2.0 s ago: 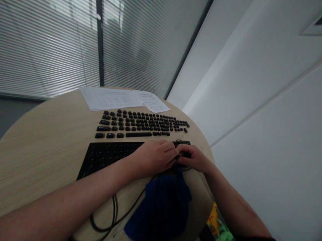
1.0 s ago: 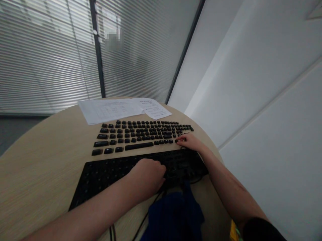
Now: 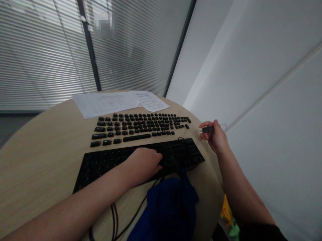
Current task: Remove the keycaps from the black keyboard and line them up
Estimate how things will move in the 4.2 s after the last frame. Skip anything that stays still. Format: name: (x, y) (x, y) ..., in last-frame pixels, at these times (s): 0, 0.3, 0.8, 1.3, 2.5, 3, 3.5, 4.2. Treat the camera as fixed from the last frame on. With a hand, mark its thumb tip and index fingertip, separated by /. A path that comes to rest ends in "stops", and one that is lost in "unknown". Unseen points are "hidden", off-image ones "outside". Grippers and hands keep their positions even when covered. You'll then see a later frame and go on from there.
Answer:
wire keycap puller with black handle: (208, 129) (203, 146) (199, 151) (196, 149) (199, 155) (200, 155) hidden hidden
small black keycap: hidden hidden hidden hidden (185, 160) (185, 165) (182, 161) (176, 130)
left hand: (160, 166)/(155, 165) (161, 167)/(157, 164) (166, 172)/(171, 159) (166, 172)/(172, 159) (176, 168)/(182, 158) (182, 169)/(182, 166) (179, 164)/(182, 161) (170, 163)/(172, 159)
right hand: (212, 119)/(200, 127) (201, 147)/(197, 145) (192, 150)/(192, 155) (190, 148)/(190, 153) (195, 148)/(195, 153) (201, 143)/(196, 158) (180, 161)/(178, 157) (177, 133)/(176, 131)

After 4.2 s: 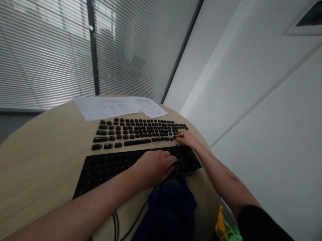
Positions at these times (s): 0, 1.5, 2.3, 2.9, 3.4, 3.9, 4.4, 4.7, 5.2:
wire keycap puller with black handle: hidden (199, 157) (205, 158) (196, 155) (201, 160) (203, 156) (194, 156) (194, 161) (190, 156)
small black keycap: hidden hidden hidden hidden hidden (188, 163) (183, 164) (185, 162) (185, 157)
left hand: (171, 168)/(173, 165) (166, 173)/(168, 168) (167, 173)/(167, 169) (166, 173)/(167, 169) (167, 172)/(168, 170) (170, 171)/(174, 162) (178, 167)/(177, 166) (181, 167)/(182, 165) (177, 169)/(182, 160)
right hand: (176, 140)/(175, 138) (193, 150)/(196, 162) (202, 149)/(202, 161) (190, 147)/(194, 159) (198, 149)/(199, 163) (208, 140)/(205, 155) (196, 140)/(192, 157) (192, 148)/(182, 158) (180, 157)/(178, 153)

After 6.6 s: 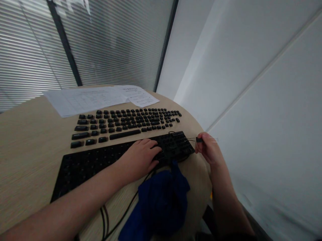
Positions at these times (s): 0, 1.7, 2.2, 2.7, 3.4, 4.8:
wire keycap puller with black handle: (200, 140) (196, 144) (203, 144) (190, 159) hidden (206, 126)
small black keycap: hidden hidden (192, 149) (175, 162) (176, 151) (175, 123)
left hand: (156, 161)/(160, 152) (159, 166)/(162, 150) (158, 167)/(162, 151) (171, 167)/(173, 166) (168, 158)/(172, 155) (160, 161)/(161, 156)
right hand: (202, 135)/(197, 138) (192, 140)/(192, 148) (208, 135)/(203, 142) (190, 155)/(188, 161) (183, 154)/(176, 151) (211, 117)/(198, 123)

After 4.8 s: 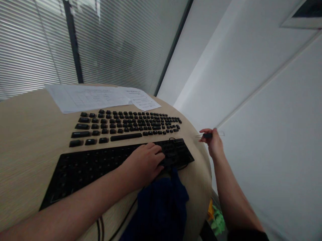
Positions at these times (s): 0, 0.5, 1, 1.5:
wire keycap puller with black handle: (207, 135) (203, 150) (198, 148) (201, 152)
right hand: (212, 127)/(199, 132) (201, 145)/(198, 149) (194, 144)/(194, 149) (197, 149)/(196, 153)

